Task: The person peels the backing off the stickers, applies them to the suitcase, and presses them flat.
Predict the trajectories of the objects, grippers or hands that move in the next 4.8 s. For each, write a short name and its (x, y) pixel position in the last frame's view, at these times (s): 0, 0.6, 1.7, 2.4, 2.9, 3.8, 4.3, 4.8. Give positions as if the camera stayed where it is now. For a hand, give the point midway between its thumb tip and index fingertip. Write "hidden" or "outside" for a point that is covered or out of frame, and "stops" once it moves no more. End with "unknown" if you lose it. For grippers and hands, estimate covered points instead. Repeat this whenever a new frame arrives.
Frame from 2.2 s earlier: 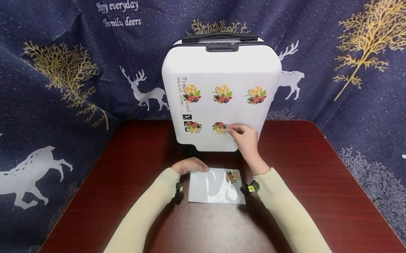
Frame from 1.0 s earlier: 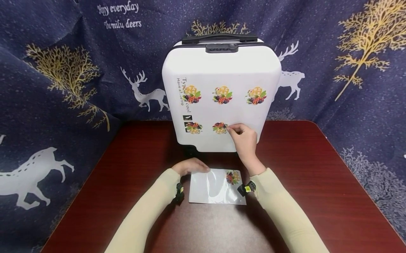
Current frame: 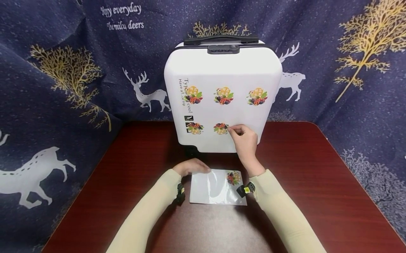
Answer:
right hand: (229, 127) (229, 128) (232, 133) (233, 145) (232, 158) (232, 173) stops

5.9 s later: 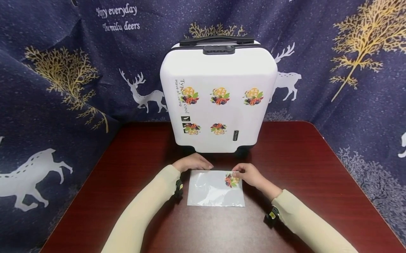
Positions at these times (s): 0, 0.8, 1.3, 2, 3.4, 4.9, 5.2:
left hand: (211, 169) (224, 170) (224, 173) stops

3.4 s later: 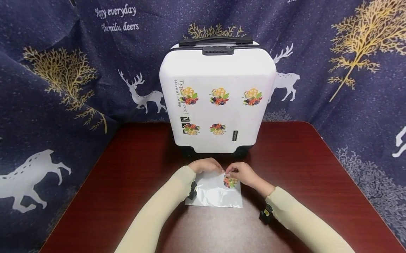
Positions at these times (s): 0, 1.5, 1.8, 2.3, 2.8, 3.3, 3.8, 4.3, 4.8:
right hand: (227, 175) (228, 175) (229, 175) (230, 175) (231, 176) (232, 176) (233, 177) (235, 178) (237, 177)

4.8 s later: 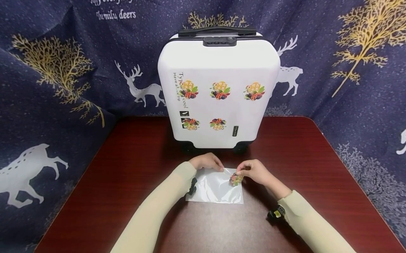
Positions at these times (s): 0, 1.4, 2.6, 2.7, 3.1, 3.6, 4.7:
fruit sticker: (236, 179) (240, 165) (243, 140) (243, 139) (246, 133) (246, 128) (244, 128)
right hand: (237, 173) (244, 161) (251, 138) (251, 137) (253, 132) (254, 127) (254, 125)

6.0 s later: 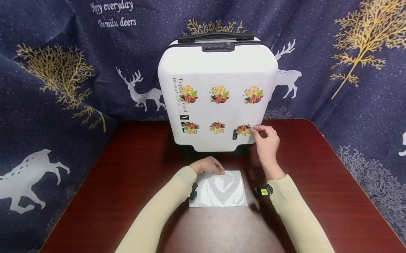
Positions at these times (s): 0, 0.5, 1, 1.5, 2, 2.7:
left hand: (224, 174) (224, 174) (224, 174) (224, 174) (224, 173) (208, 171)
right hand: (253, 128) (254, 130) (252, 144) (242, 160) (238, 172) (239, 172)

